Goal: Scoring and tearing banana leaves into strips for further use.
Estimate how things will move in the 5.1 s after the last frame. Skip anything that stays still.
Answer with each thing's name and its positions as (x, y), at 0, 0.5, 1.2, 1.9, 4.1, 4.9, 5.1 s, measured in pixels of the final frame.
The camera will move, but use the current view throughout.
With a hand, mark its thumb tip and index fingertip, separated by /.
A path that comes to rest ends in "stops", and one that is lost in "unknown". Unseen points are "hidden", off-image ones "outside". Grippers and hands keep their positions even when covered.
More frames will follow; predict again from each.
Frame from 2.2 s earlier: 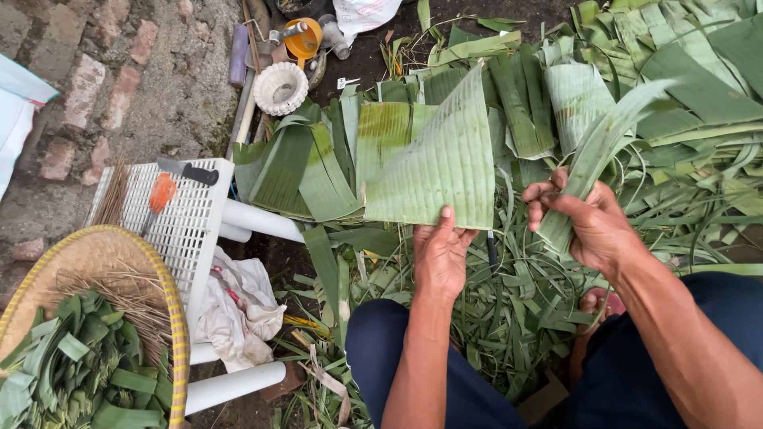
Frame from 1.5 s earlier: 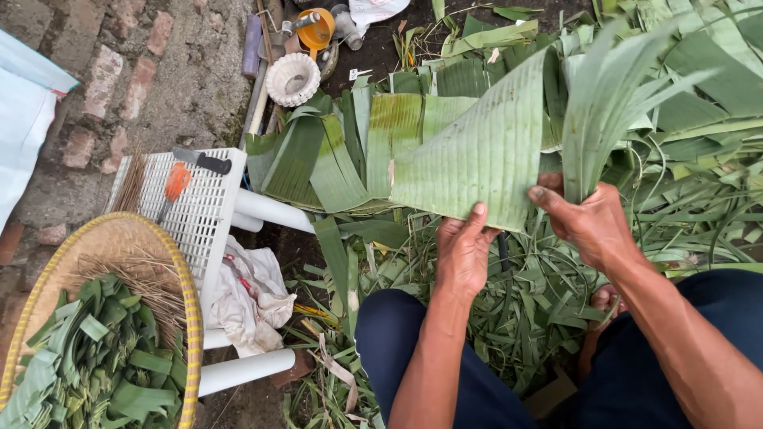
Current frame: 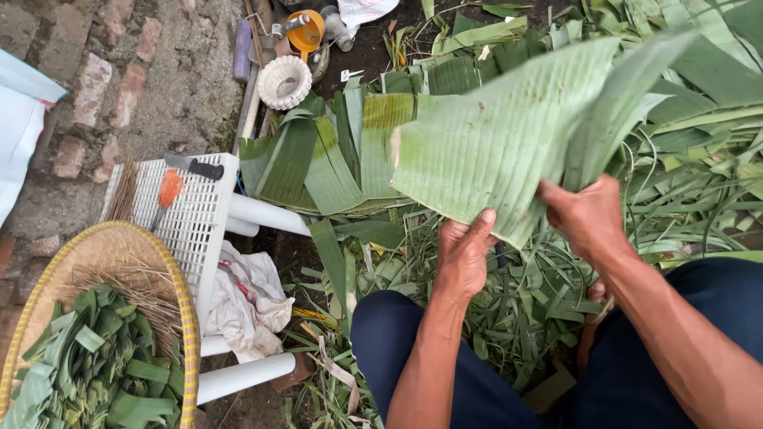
wide banana leaf piece: (495, 145) (413, 173) (407, 168) (461, 161) (426, 181) (452, 201) (454, 197)
bundle of banana leaf strips: (610, 119) (646, 113) (699, 104) (581, 119) (699, 185) (598, 135) (607, 135)
left hand: (489, 209)/(492, 193) (436, 208)/(451, 196) (440, 202)/(443, 179) (491, 209)/(489, 223) (466, 211)/(470, 212) (479, 205)/(484, 196) (472, 204)/(485, 205)
right hand: (534, 184)/(550, 205) outside/(729, 114) (607, 149)/(629, 156) (527, 181)/(521, 184) (704, 113)/(701, 124) (530, 188)/(558, 208) (534, 182)/(555, 202)

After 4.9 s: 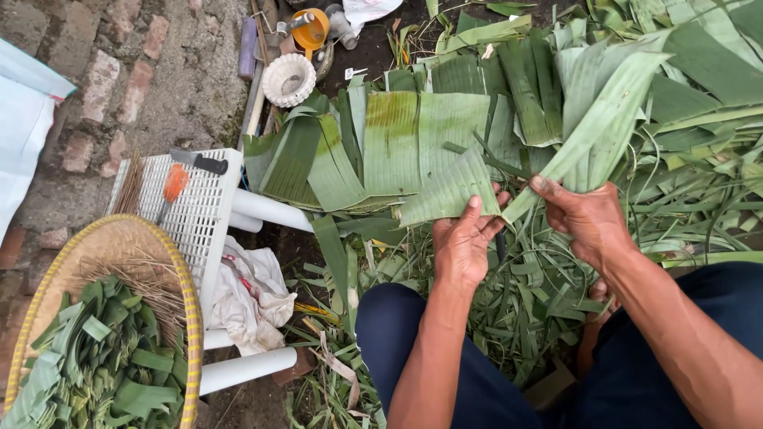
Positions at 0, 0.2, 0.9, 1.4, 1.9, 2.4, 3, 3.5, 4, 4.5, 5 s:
wide banana leaf piece: (455, 194) (457, 190) (397, 177) (450, 170) (459, 158) (455, 150) (465, 147) (460, 148) (459, 149) (475, 151) (479, 149)
bundle of banana leaf strips: (602, 129) (611, 128) (659, 105) (597, 121) (598, 108) (608, 111) (625, 104) (616, 92) (603, 98) (580, 106) (576, 102)
left hand: (482, 198)/(487, 190) (474, 197)/(488, 198) (425, 197)/(424, 185) (467, 203)/(469, 195) (476, 200)/(475, 193) (479, 201)/(477, 213) (482, 197)/(480, 203) (478, 200)/(477, 197) (476, 203)/(474, 197) (490, 207)/(487, 199) (490, 198)/(486, 206)
right hand: (533, 181)/(560, 202) (537, 176)/(558, 195) (581, 152)/(593, 163) (540, 196)/(550, 184) (541, 164)/(549, 177) (566, 133)/(546, 158) (586, 146)/(558, 168) (545, 161)/(548, 187) (539, 165)/(541, 183) (519, 182)/(525, 178) (518, 186)/(535, 191)

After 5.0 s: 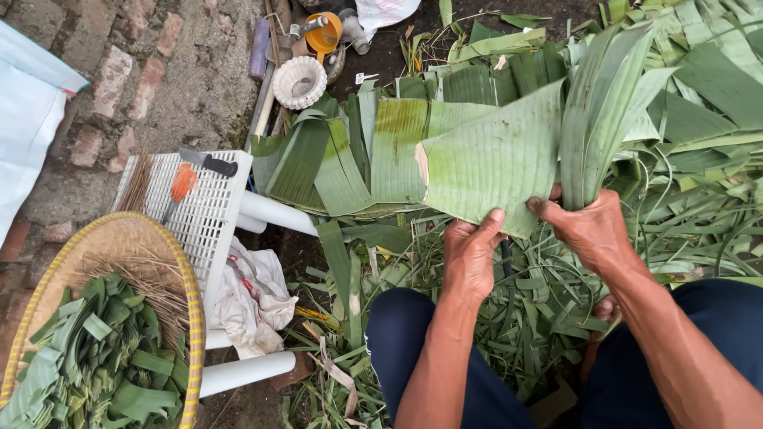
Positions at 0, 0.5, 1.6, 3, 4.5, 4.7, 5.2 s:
wide banana leaf piece: (495, 163) (495, 163) (493, 163) (462, 176) (485, 172) stops
bundle of banana leaf strips: (598, 122) (599, 121) (598, 123) (654, 140) (634, 144) (606, 128) (608, 130)
left hand: (504, 213)/(499, 221) (508, 217)/(504, 220) (502, 224)/(496, 213) (480, 219)/(475, 205) (509, 212)/(507, 226) (513, 215)/(514, 225) (498, 210)/(496, 212)
right hand: (534, 204)/(551, 209) (535, 206)/(555, 215) (541, 206)/(548, 213) (598, 161)/(581, 173) (565, 168)/(563, 174) (537, 194)/(543, 186) (529, 201)/(540, 191)

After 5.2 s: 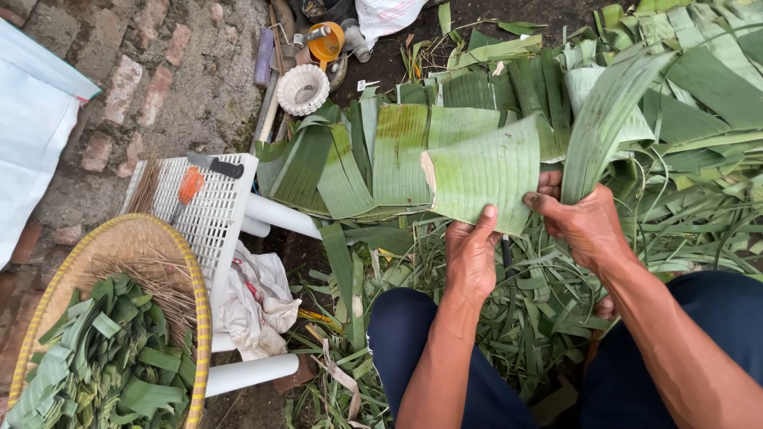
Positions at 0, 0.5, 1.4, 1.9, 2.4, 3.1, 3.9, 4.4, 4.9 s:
wide banana leaf piece: (486, 175) (461, 171) (479, 176) (484, 173) (481, 176) (484, 175) (481, 170) (497, 178) (422, 206)
bundle of banana leaf strips: (600, 129) (580, 123) (587, 127) (588, 123) (587, 123) (585, 126) (585, 126) (599, 138) (638, 156)
left hand: (495, 208)/(494, 210) (471, 211)/(467, 202) (491, 214)/(487, 205) (500, 214)/(492, 205) (500, 214)/(492, 205) (503, 214)/(494, 207) (500, 210)/(486, 199) (502, 224)/(497, 208) (447, 229)/(436, 237)
right hand: (526, 199)/(535, 189) (537, 193)/(536, 213) (517, 209)/(528, 202) (520, 207)/(530, 198) (521, 206)/(530, 198) (524, 208)/(532, 201) (526, 218)/(534, 216) (517, 198)/(532, 201) (573, 183)/(567, 196)

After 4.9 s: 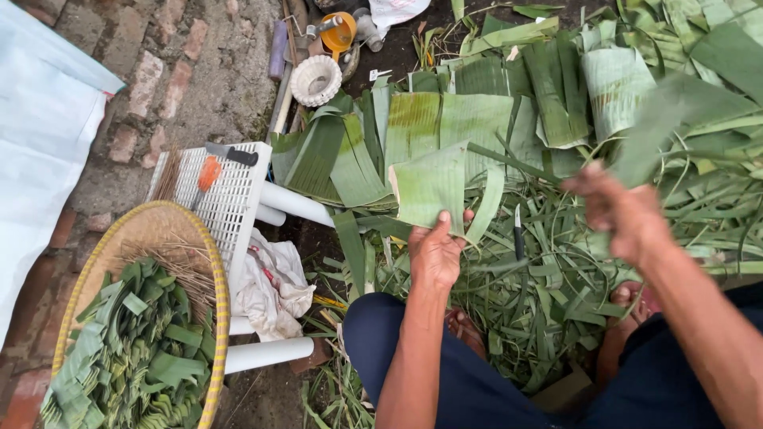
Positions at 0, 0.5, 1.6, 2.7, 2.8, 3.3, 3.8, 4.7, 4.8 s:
wide banana leaf piece: (430, 188) (424, 194) (483, 171) (493, 161) (493, 163) (514, 174) (465, 171) (468, 166) (476, 174)
bundle of banana leaf strips: (650, 133) (677, 132) (604, 119) (589, 115) (589, 116) (627, 108) (558, 137) (589, 134) (586, 136)
left hand: (455, 212)/(444, 219) (453, 202)/(449, 187) (498, 202)/(496, 197) (506, 200)/(501, 189) (506, 198)/(499, 187) (511, 217)/(507, 199) (482, 197)/(487, 192) (483, 199)/(481, 207) (489, 200)/(488, 210)
right hand: (583, 163)/(576, 176) (603, 141)/(610, 141) (548, 167)/(546, 171) (524, 195)/(534, 182) (529, 202)/(537, 189) (564, 148)/(576, 149) (517, 182)/(529, 195) (541, 179)/(539, 184) (526, 182)/(527, 180)

